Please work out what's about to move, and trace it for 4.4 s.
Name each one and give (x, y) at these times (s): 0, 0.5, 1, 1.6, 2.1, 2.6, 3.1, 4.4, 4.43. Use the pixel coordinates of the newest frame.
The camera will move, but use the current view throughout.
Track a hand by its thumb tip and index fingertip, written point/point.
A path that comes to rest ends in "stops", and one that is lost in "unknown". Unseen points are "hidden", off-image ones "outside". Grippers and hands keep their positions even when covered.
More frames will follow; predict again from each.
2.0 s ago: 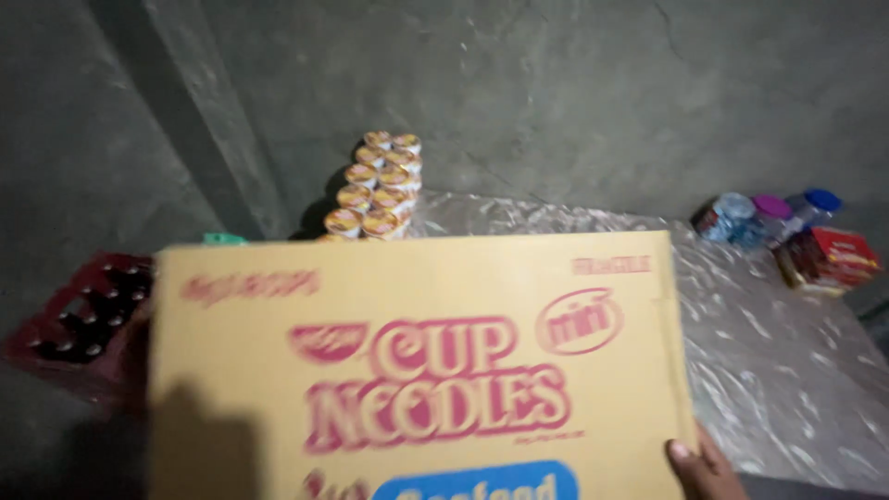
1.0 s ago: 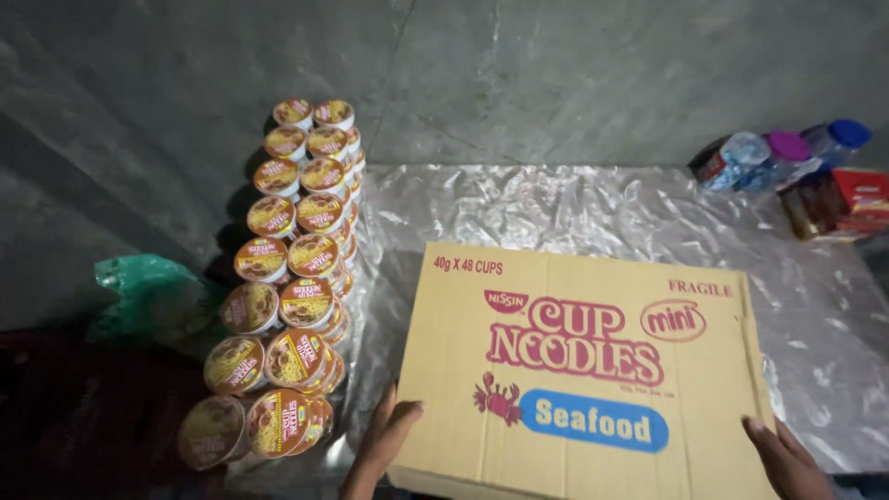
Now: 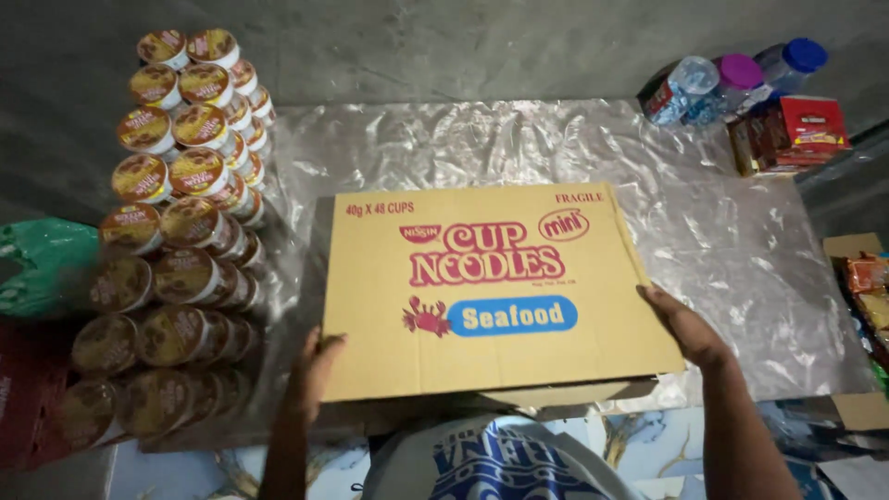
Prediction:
Cup Noodles cardboard box: (489, 292) (459, 254) (462, 246) (463, 245) (458, 242) stops
mini noodle cup: (86, 412) (86, 412) (86, 412) (86, 412) (86, 412) (86, 412) (86, 412) outside outside
mini noodle cup: (153, 401) (153, 401) (153, 401) (153, 401) (153, 401) (153, 401) (153, 401) (116, 462) (113, 465)
left hand: (335, 342)/(336, 334) (218, 254)/(229, 240) (334, 365)/(320, 361) (332, 373)/(325, 368) (329, 374)/(315, 364) (325, 454)/(312, 447) (238, 470)/(197, 470) (159, 470)/(121, 466) (158, 474)/(118, 470)
right hand: (648, 290)/(626, 288) (727, 220)/(692, 196) (600, 346)/(607, 337) (616, 352)/(616, 331) (609, 340)/(620, 316) (511, 307)/(514, 280) (377, 366)/(370, 336) (221, 457)/(213, 417) (221, 455)/(213, 417)

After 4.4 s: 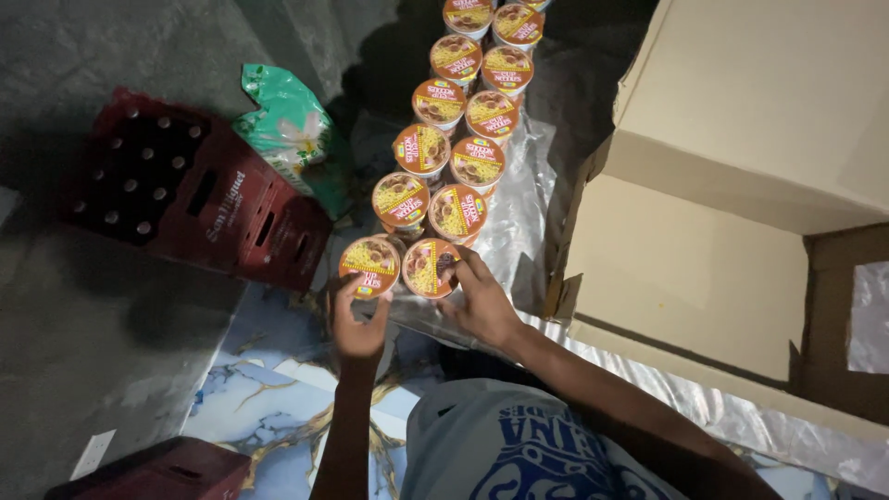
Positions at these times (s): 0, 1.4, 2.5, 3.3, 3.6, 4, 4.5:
mini noodle cup: (368, 267) (696, 298) (756, 215) stops
mini noodle cup: (431, 268) (729, 324) (775, 248) (781, 237) (777, 235) (786, 239) (806, 227)
left hand: (387, 295)/(362, 277) (625, 338)/(629, 300) (706, 252)/(705, 228) (708, 250)/(709, 224) (707, 249)/(707, 223) (699, 254)/(704, 225) (693, 260)/(697, 222)
right hand: (441, 305)/(449, 269) (672, 363)/(703, 348) (720, 279)/(746, 268) (732, 261)/(753, 258) (730, 263)/(749, 258) (735, 264)/(755, 259) (733, 290)/(766, 268)

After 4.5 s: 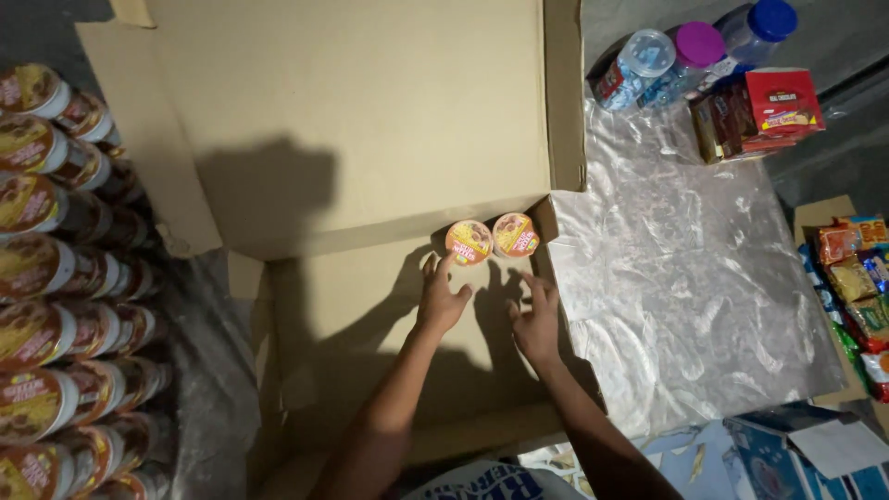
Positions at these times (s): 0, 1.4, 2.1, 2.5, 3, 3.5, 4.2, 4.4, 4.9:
mini noodle cup: outside outside outside outside outside outside (338, 436) (395, 393) (462, 319)
mini noodle cup: outside outside outside outside outside outside (413, 438) (460, 406) (517, 328)
left hand: (469, 288)/(452, 252) (225, 476)/(197, 462) outside outside outside outside/(142, 495) (374, 428)/(349, 408) (415, 400)/(393, 380) (463, 340)/(452, 324)
right hand: (510, 305)/(522, 272) (247, 447)/(225, 420) (176, 491)/(143, 465) (166, 474)/(142, 449) (180, 489)/(164, 462) (270, 474)/(264, 442) (429, 438)/(444, 410) (462, 416)/(478, 392) (502, 349)/(520, 332)

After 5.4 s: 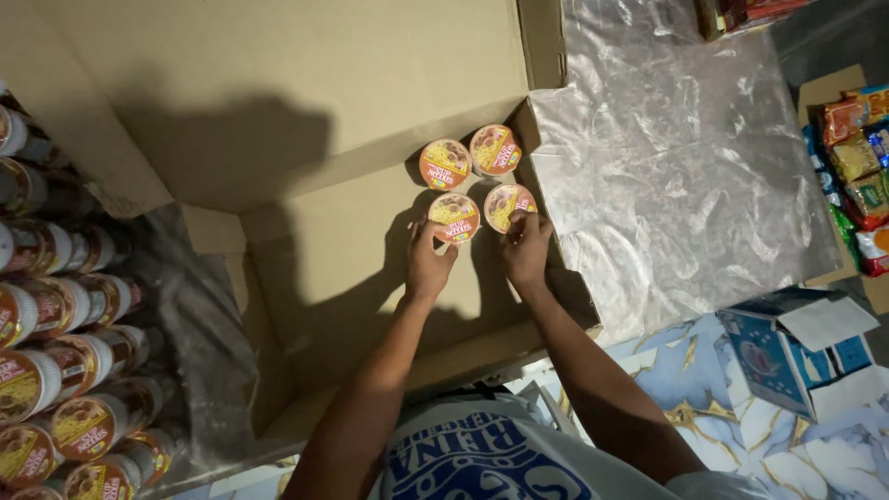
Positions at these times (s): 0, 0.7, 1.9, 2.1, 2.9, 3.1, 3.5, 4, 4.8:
mini noodle cup: (105, 487) (105, 487) (105, 487) (105, 487) (105, 487) (105, 487) (113, 475) (123, 461) (144, 472)
left hand: (456, 245)/(443, 227) (461, 242)/(448, 219) (355, 356)/(331, 338) (318, 379)/(293, 363) (126, 483)/(83, 487) (136, 465)/(88, 469) (133, 479)/(96, 480) (137, 489)/(99, 490) (160, 487)/(117, 478)
right hand: (506, 238)/(516, 221) (507, 228)/(515, 209) (404, 320)/(398, 290) (364, 341)/(354, 311) (231, 436)/(198, 418) (212, 450)/(177, 426) (213, 454)/(169, 423) (208, 439)/(184, 409) (244, 442)/(230, 414)

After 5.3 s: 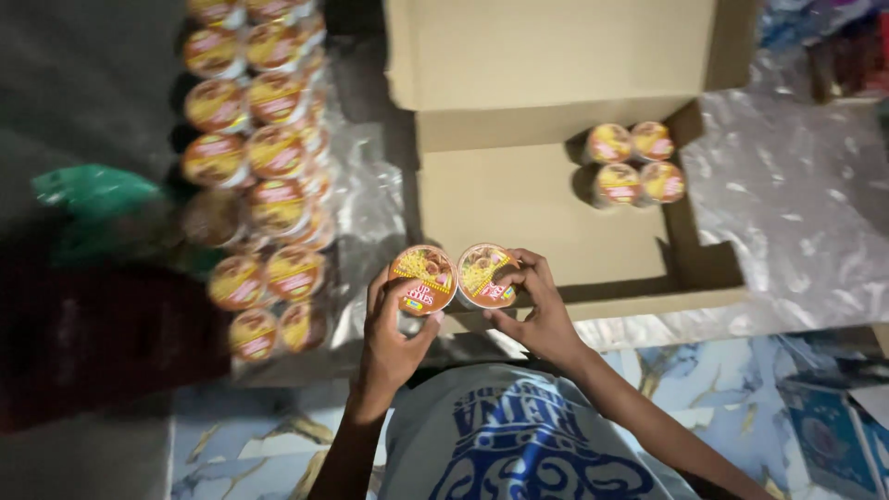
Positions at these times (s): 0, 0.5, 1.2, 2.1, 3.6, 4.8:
mini noodle cup: (422, 279) (566, 247) (584, 234) (586, 234) (591, 232) (602, 224)
mini noodle cup: (488, 275) (616, 259) (634, 237) (632, 235) (637, 228) (647, 221)
left hand: (438, 315)/(417, 280) (556, 287)/(542, 248) (572, 265)/(560, 235) (573, 268)/(566, 234) (581, 264)/(572, 231) (433, 320)/(419, 305)
right hand: (487, 316)/(499, 284) (588, 296)/(607, 269) (610, 263)/(624, 249) (612, 263)/(628, 244) (620, 260)/(627, 238) (483, 297)/(479, 277)

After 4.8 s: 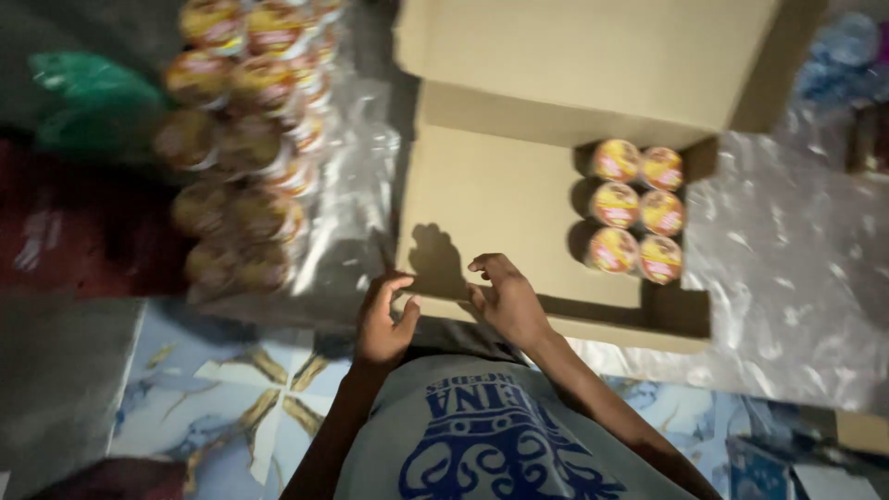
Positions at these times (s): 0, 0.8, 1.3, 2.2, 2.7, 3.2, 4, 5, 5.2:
mini noodle cup: (203, 208) (203, 208) (215, 208) (247, 245) (327, 224) (481, 253) (551, 301) (541, 309) (543, 307)
mini noodle cup: (264, 215) (264, 215) (269, 207) (297, 224) (402, 229) (540, 272) (605, 309) stops
left hand: (417, 299)/(408, 281) (259, 253)/(220, 225) (258, 238)/(234, 224) (290, 281)/(266, 266) (358, 266)/(336, 237) (480, 292)/(465, 252) (535, 319)/(531, 278) (517, 311)/(510, 290) (519, 310)/(511, 290)
right hand: (472, 290)/(473, 269) (336, 287)/(330, 258) (314, 248)/(311, 210) (337, 263)/(344, 229) (410, 272)/(431, 236) (512, 303)/(546, 274) (572, 337)/(609, 290) (575, 319)/(604, 300) (576, 324)/(580, 315)

